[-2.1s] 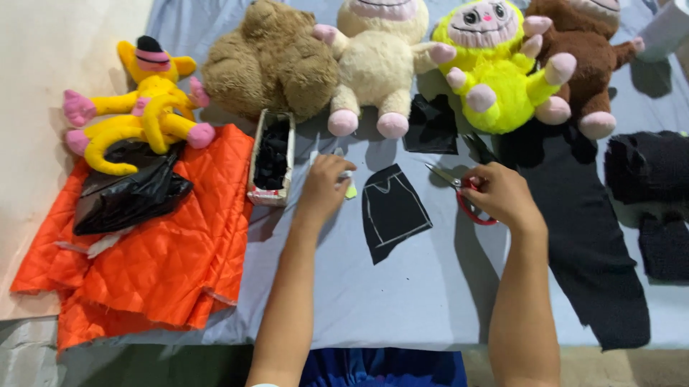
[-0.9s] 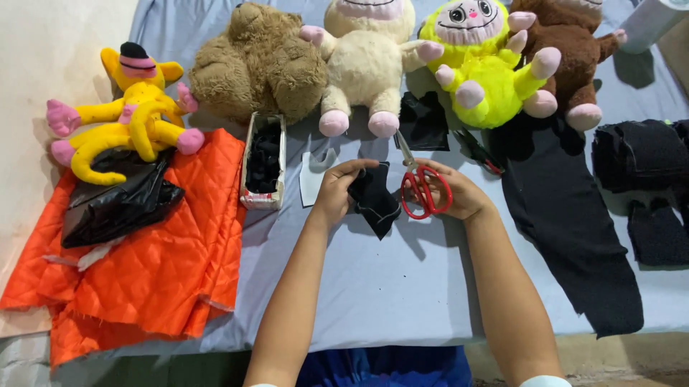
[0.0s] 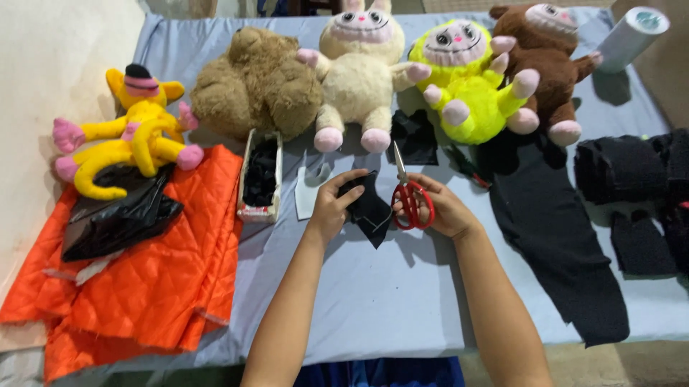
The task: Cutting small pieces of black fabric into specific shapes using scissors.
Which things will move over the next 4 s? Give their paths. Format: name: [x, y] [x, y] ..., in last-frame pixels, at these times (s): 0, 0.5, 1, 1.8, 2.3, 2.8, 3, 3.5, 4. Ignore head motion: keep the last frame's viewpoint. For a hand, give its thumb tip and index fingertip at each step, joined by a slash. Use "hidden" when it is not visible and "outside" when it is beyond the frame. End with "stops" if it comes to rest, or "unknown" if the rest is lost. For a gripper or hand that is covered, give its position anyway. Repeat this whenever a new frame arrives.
chalk-marked black fabric piece: [369, 209] [359, 192] [356, 190] [359, 192] [360, 187] [374, 216] [373, 215] [373, 208] [376, 207]
left hand: [363, 187]/[365, 170] [338, 175]/[343, 160] [334, 171]/[342, 159] [353, 180]/[346, 164] [359, 180]/[335, 148] [380, 193]/[374, 204] [382, 198]/[376, 206] [374, 193]/[363, 175] [379, 186]/[389, 185]
right hand: [415, 196]/[402, 178] [415, 192]/[402, 177] [413, 193]/[401, 175] [385, 198]/[389, 182] [381, 197]/[386, 184] [394, 197]/[393, 184] [389, 195]/[389, 181] [389, 193]/[390, 178] [394, 191]/[394, 179]

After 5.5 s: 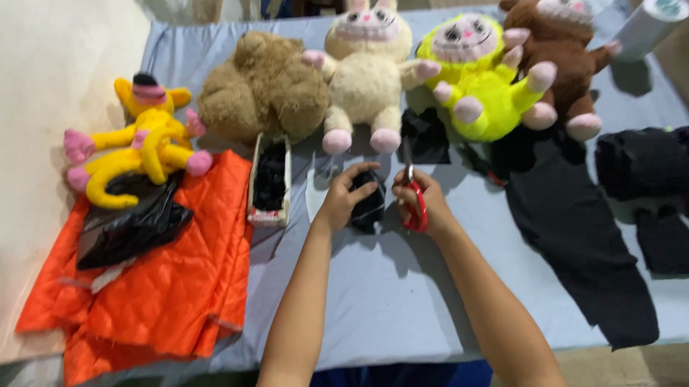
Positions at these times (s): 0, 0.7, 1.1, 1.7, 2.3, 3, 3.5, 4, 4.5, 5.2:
red-handled scissors: [412, 193] [414, 193] [412, 197] [403, 209] [396, 224] [390, 231] [389, 218] stops
chalk-marked black fabric piece: [367, 202] [374, 204] [374, 204] [351, 187] [332, 182] [333, 180] [347, 185] stops
left hand: [376, 185]/[376, 162] [378, 187]/[384, 169] [387, 193]/[389, 177] [362, 179]/[348, 156] [341, 176]/[326, 147] [343, 176]/[326, 142] [362, 187]/[345, 146] [363, 193]/[346, 146] stops
right hand: [394, 191]/[396, 180] [392, 196]/[396, 187] [392, 199]/[395, 188] [383, 214]/[379, 198] [383, 231]/[362, 225] [381, 236]/[360, 237] [377, 227]/[363, 226] [376, 229]/[363, 227] stops

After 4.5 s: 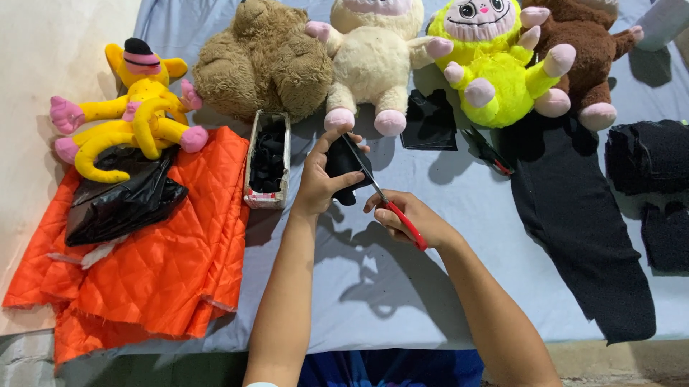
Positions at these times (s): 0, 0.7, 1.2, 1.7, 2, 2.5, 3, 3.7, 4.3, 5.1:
red-handled scissors: [389, 204] [388, 205] [388, 207] [389, 208] [411, 200] [418, 177] [421, 172] [428, 174] [415, 167] [397, 205]
chalk-marked black fabric piece: [348, 169] [346, 167] [345, 167] [345, 168] [338, 167] [372, 185] [374, 187] [384, 181] [362, 176] [341, 163]
left hand: [365, 177]/[349, 126] [365, 177]/[348, 125] [365, 178]/[348, 125] [366, 179]/[349, 126] [357, 175]/[338, 122] [384, 174]/[384, 150] [383, 179]/[385, 152] [379, 169]/[391, 163] [378, 171]/[375, 156] [356, 170]/[351, 136]
right hand: [374, 212]/[368, 214] [373, 211]/[365, 214] [371, 212]/[361, 212] [372, 214]/[361, 212] [390, 185]/[378, 178] [393, 175]/[397, 161] [399, 178]/[403, 160] [406, 174]/[411, 162] [403, 181]/[407, 147] [392, 210]/[369, 194]

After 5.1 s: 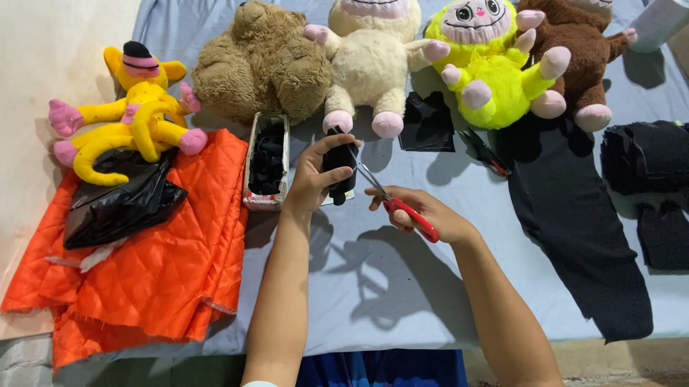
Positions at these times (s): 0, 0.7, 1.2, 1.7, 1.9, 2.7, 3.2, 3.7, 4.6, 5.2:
red-handled scissors: [396, 206] [395, 204] [390, 201] [390, 196] [389, 196] [388, 197] [389, 197] [389, 196] [422, 185] [424, 185]
chalk-marked black fabric piece: [340, 164] [345, 170] [348, 172] [351, 172] [352, 172] [350, 172] [349, 172] [348, 173] [385, 194] [378, 196]
left hand: [355, 172]/[350, 138] [363, 180]/[359, 139] [367, 181]/[363, 136] [371, 183]/[360, 130] [373, 185]/[363, 131] [372, 187]/[362, 131] [371, 187]/[361, 130] [369, 186]/[359, 130] [406, 214]/[405, 150] [379, 174]/[377, 168]
right hand: [391, 211]/[368, 196] [390, 207]/[365, 200] [379, 206]/[365, 193] [380, 198]/[368, 189] [379, 200]/[367, 189] [376, 201]/[368, 191] [376, 203]/[369, 187] [376, 202]/[370, 187] [396, 178]/[410, 173] [398, 177]/[412, 171]

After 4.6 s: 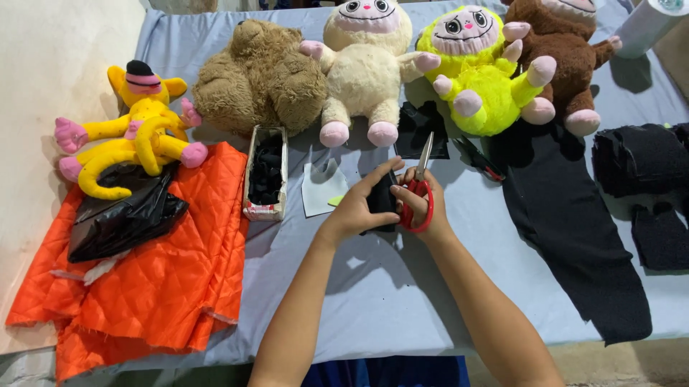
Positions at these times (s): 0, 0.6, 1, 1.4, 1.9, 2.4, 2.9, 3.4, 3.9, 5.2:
red-handled scissors: [418, 191] [420, 191] [415, 192] [406, 195] [391, 201] [391, 202] [388, 201] [388, 204] [388, 205] [404, 207]
chalk-marked black fabric piece: [382, 200] [375, 202] [370, 202] [357, 194] [333, 180] [343, 191] stops
left hand: [403, 219]/[400, 157] [376, 181]/[374, 175] [375, 182]/[379, 176] [359, 172]/[366, 162] [342, 171]/[332, 143] [355, 183]/[351, 151] [363, 193]/[359, 149] stops
right hand: [393, 185]/[406, 179] [394, 183]/[408, 177] [392, 187]/[404, 179] [383, 201]/[388, 184] [382, 210]/[375, 182] [390, 206]/[365, 183] [379, 202]/[362, 197] [378, 206]/[365, 198] [378, 211]/[366, 197] [403, 200]/[370, 202]

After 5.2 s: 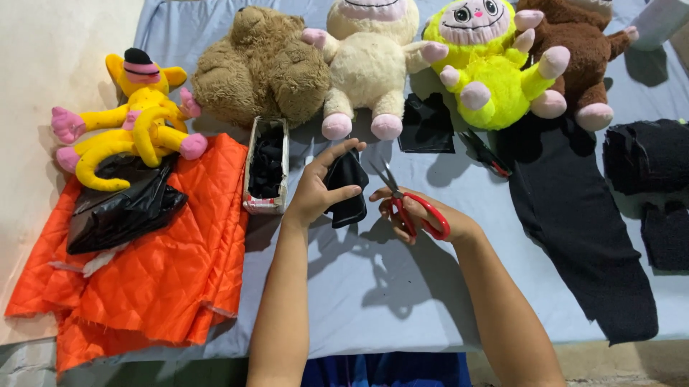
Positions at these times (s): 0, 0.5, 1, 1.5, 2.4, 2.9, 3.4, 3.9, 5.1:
red-handled scissors: [407, 204] [401, 203] [404, 201] [402, 203] [427, 187] [429, 176] [426, 175] [426, 176] [437, 178]
chalk-marked black fabric piece: [346, 188] [356, 193] [361, 192] [364, 197] [360, 212] [358, 214] [358, 214] [364, 209] [396, 195]
small black fabric scrap: hidden hidden hidden hidden hidden [377, 182] [276, 151] hidden hidden
left hand: [363, 192]/[357, 143] [372, 198]/[371, 147] [377, 197]/[373, 144] [379, 207]/[370, 140] [385, 216]/[387, 165] [382, 185]/[379, 179] [288, 146]/[289, 140] [364, 191]/[351, 182] [405, 211]/[380, 232]
right hand: [405, 197]/[372, 199] [391, 202]/[376, 211] [388, 202]/[380, 211] [386, 204]/[386, 208] [411, 178]/[400, 179] [415, 170]/[408, 167] [412, 168]/[407, 167] [412, 170]/[407, 167] [420, 174]/[424, 169]

